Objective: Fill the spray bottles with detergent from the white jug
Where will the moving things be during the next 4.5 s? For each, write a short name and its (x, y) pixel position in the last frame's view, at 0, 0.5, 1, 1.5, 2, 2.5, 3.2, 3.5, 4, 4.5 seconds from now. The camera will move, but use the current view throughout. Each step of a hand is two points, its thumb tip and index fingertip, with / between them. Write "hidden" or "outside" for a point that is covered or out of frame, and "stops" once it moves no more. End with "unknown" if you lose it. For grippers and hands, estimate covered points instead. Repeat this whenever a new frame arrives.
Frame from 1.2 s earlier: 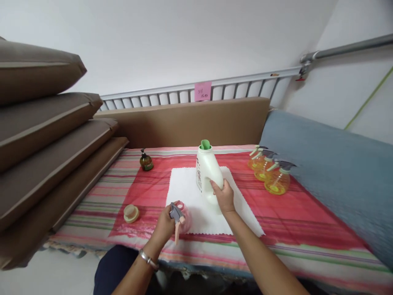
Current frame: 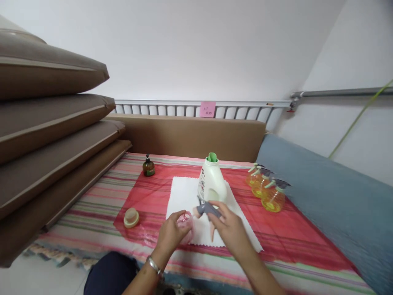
grey and pink spray head: (209, 211) (224, 197) (189, 208) (193, 208) (190, 210) (189, 211) stops
left hand: (188, 225)/(185, 211) (187, 226)/(185, 212) (187, 225)/(185, 212) (188, 227)/(185, 212) (188, 227)/(185, 212) (190, 223)/(185, 209) (191, 221)/(189, 214) (190, 220)/(188, 213) (193, 221)/(191, 218) (192, 225)/(192, 214)
right hand: (212, 211)/(208, 205) (225, 202)/(222, 192) (195, 211)/(189, 204) (197, 210)/(193, 203) (195, 212)/(190, 205) (195, 214)/(189, 205) (194, 216)/(187, 207) (193, 218)/(188, 211) (192, 218)/(187, 210) (195, 215)/(187, 207)

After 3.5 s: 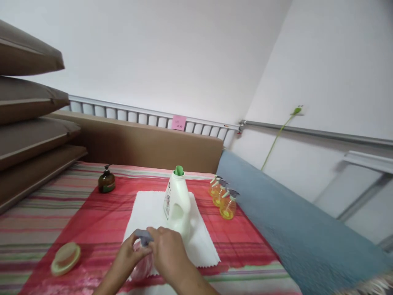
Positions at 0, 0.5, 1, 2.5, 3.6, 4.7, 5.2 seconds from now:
pink spray bottle: (142, 264) (141, 261) (138, 266) (136, 266) (142, 258) (212, 265) hidden
grey and pink spray head: (144, 237) (144, 234) (146, 236) (148, 237) (149, 235) (230, 235) hidden
left hand: (149, 245)/(148, 237) (152, 247)/(151, 243) (151, 252)/(152, 238) (150, 249)/(149, 242) (153, 256)/(148, 233) (138, 266)/(138, 250) (137, 267)/(137, 251)
right hand: (152, 244)/(147, 235) (152, 244)/(147, 234) (155, 239)/(148, 229) (154, 238)/(149, 228) (155, 239)/(149, 227) (236, 231)/(229, 226) unknown

